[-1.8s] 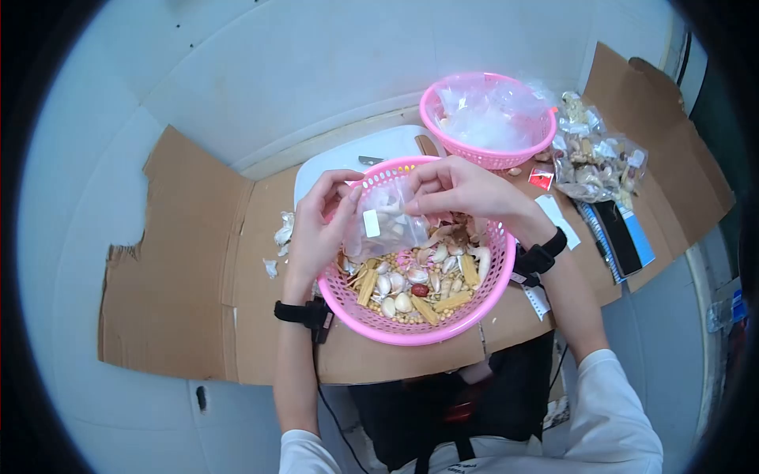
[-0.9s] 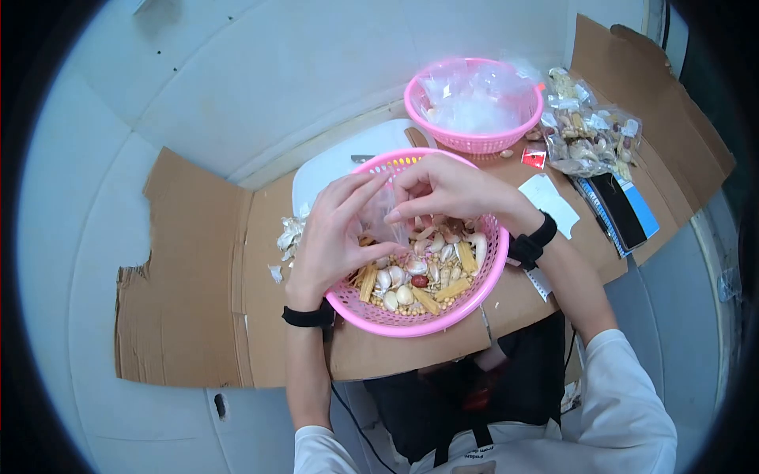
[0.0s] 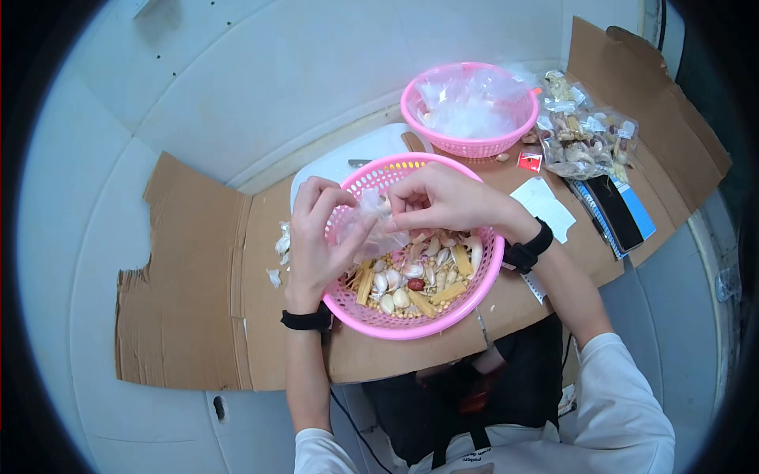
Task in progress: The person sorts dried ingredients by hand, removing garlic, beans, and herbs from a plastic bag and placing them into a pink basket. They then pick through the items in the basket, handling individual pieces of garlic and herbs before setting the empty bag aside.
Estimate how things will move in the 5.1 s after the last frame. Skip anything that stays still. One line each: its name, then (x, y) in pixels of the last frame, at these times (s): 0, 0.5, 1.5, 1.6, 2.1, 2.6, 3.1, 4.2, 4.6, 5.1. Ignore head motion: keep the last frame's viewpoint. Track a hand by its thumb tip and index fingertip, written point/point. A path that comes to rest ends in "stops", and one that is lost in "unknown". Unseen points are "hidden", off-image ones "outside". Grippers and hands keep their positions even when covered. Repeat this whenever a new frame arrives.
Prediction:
small clear plastic zip bag with white label: (372, 225) (371, 220) (375, 214) (376, 213) (376, 212) (373, 213) (376, 214) (375, 214) (378, 215) (366, 208)
left hand: (374, 226)/(345, 185) (381, 226)/(372, 217) (385, 235)/(378, 227) (379, 235)/(375, 227) (382, 237)/(376, 231) (376, 239)/(373, 233) (373, 234)/(375, 230) (387, 239)/(366, 167) (390, 245)/(372, 174) (383, 231)/(353, 168)
right hand: (386, 227)/(410, 223) (392, 238)/(408, 229) (397, 248)/(410, 241) (397, 249)/(408, 241) (398, 254)/(413, 244) (399, 250)/(410, 240) (397, 252)/(410, 238) (396, 207)/(395, 207) (396, 195)/(395, 204) (392, 193)/(385, 186)

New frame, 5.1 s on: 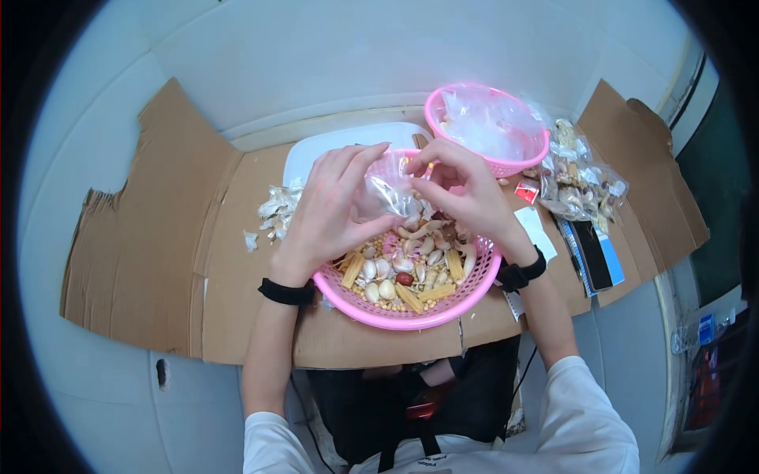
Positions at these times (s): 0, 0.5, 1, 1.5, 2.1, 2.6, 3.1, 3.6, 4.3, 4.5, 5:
small clear plastic zip bag with white label: (387, 190) (375, 192) (382, 186) (384, 200) (385, 204) (386, 205) (380, 200) (362, 175) (372, 187) (369, 183) (371, 191)
left hand: (396, 217)/(388, 146) (391, 216)/(384, 150) (380, 206)/(380, 150) (364, 219)/(385, 174) (366, 223)/(381, 179) (399, 226)/(395, 166) (400, 219)/(391, 173) (386, 190)/(360, 143) (391, 207)/(376, 144) (392, 204)/(378, 140) (385, 203)/(372, 156)
right hand: (417, 182)/(410, 173) (429, 202)/(391, 187) (416, 201)/(401, 182) (407, 215)/(392, 199) (401, 238)/(375, 213) (416, 235)/(368, 207) (417, 238)/(377, 215) (405, 247)/(392, 240) (419, 260)/(416, 248) (411, 233)/(414, 223) (414, 245)/(404, 235)

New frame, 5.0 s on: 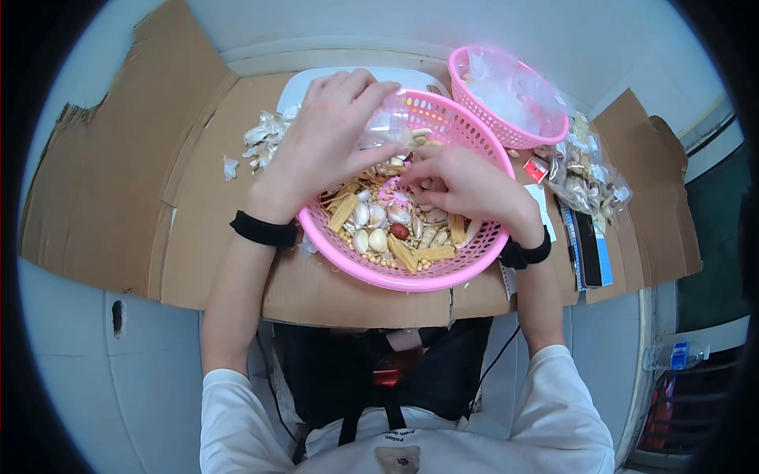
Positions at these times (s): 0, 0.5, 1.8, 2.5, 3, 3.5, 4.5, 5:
small clear plastic zip bag with white label: (384, 124) (391, 125) (384, 108) (379, 90) (378, 86) (380, 90) (394, 129) (377, 107)
left hand: (398, 142)/(394, 87) (410, 158)/(411, 92) (396, 111)/(390, 48) (384, 114)/(387, 56) (395, 106)/(388, 62) (392, 104)/(388, 66) (405, 160)/(412, 87) (395, 124)/(387, 57)
right hand: (417, 197)/(407, 183) (420, 205)/(424, 197) (404, 187)/(406, 194) (419, 214)/(409, 202) (410, 225)/(415, 213) (409, 215)/(405, 207) (437, 127)/(431, 105) (417, 195)/(407, 190)

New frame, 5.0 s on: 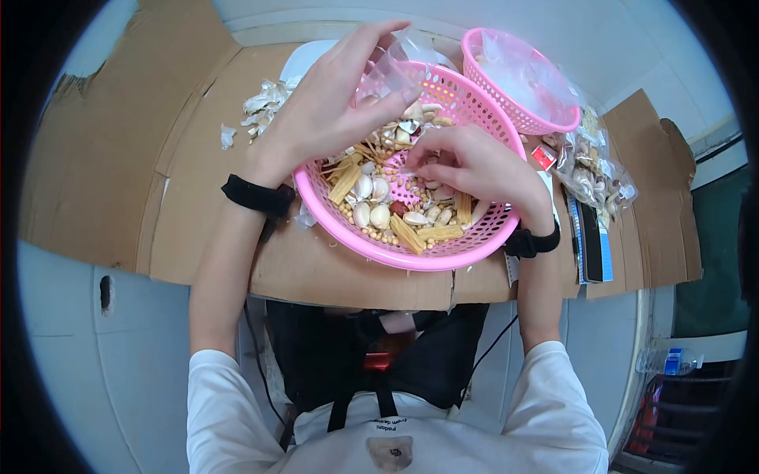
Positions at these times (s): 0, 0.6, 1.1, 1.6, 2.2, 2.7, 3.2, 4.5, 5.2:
small clear plastic zip bag with white label: (389, 73) (389, 77) (389, 78) (388, 80) (396, 93) (403, 103) (391, 86) (389, 89) (401, 104)
left hand: (407, 92)/(403, 24) (407, 93)/(407, 26) (408, 96)/(403, 33) (409, 97)/(406, 33) (409, 112)/(420, 45) (413, 131)/(428, 72) (409, 105)/(412, 46) (416, 110)/(414, 56) (410, 129)/(426, 72)
right hand: (423, 170)/(413, 164) (425, 194)/(421, 179) (423, 194)/(422, 182) (427, 186)/(424, 176) (451, 95)/(452, 93) (442, 107)/(438, 96) (425, 180)/(414, 169) (427, 193)/(427, 189) (462, 93)/(460, 82)

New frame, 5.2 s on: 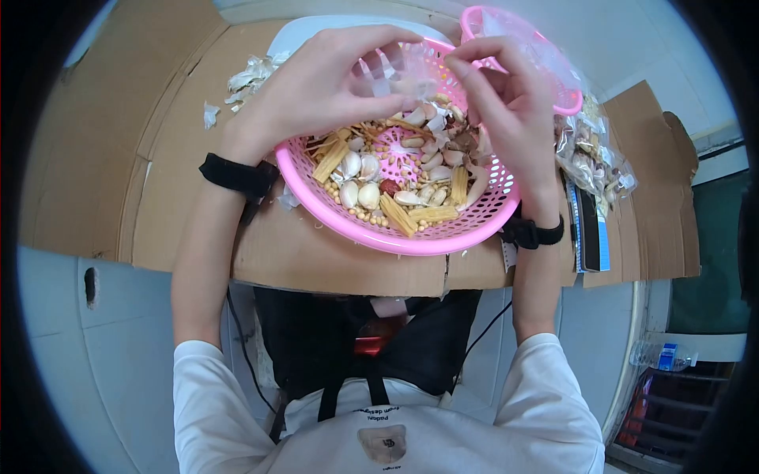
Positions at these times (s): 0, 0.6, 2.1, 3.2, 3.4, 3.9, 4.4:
small clear plastic zip bag with white label: (394, 75) (396, 81) (392, 60) (388, 60) (385, 60) (389, 60) (395, 74)
left hand: (403, 102)/(423, 42) (403, 114)/(430, 47) (416, 81)/(407, 24) (411, 80)/(393, 30) (410, 79)/(392, 24) (410, 80)/(392, 29) (409, 103)/(420, 43)
right hand: (461, 64)/(459, 53) (427, 96)/(426, 75) (423, 163)/(423, 153) (414, 133)/(421, 132) (414, 137)/(423, 135) (416, 134)/(418, 128) (439, 78)/(439, 72)

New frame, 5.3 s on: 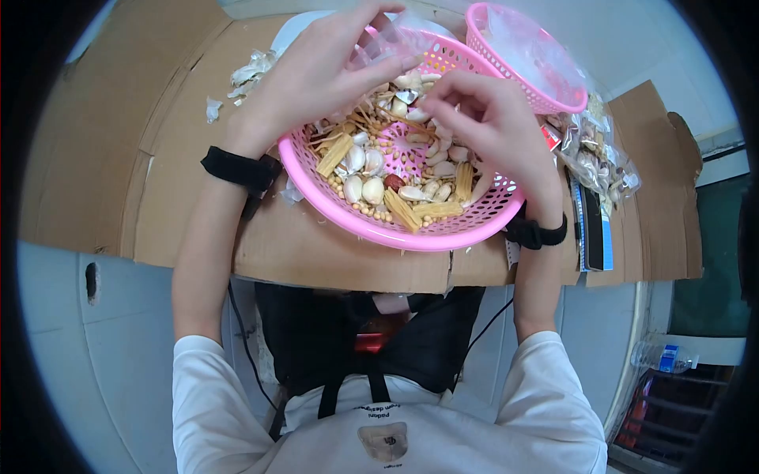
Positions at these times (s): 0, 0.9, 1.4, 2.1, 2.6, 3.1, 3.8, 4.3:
small clear plastic zip bag with white label: (393, 46) (393, 50) (392, 51) (399, 71) (392, 52) stops
left hand: (413, 58)/(394, 19) (419, 62)/(397, 17) (418, 61)/(394, 18) (407, 103)/(425, 43) (417, 70)/(399, 26) (415, 76)/(400, 32) stops
right hand: (430, 102)/(432, 101) (429, 168)/(423, 154) (429, 95)/(433, 94) (435, 87)/(435, 81) (418, 131)/(423, 132) (424, 168)/(400, 148) (427, 172)/(413, 158) (426, 172)/(415, 161)

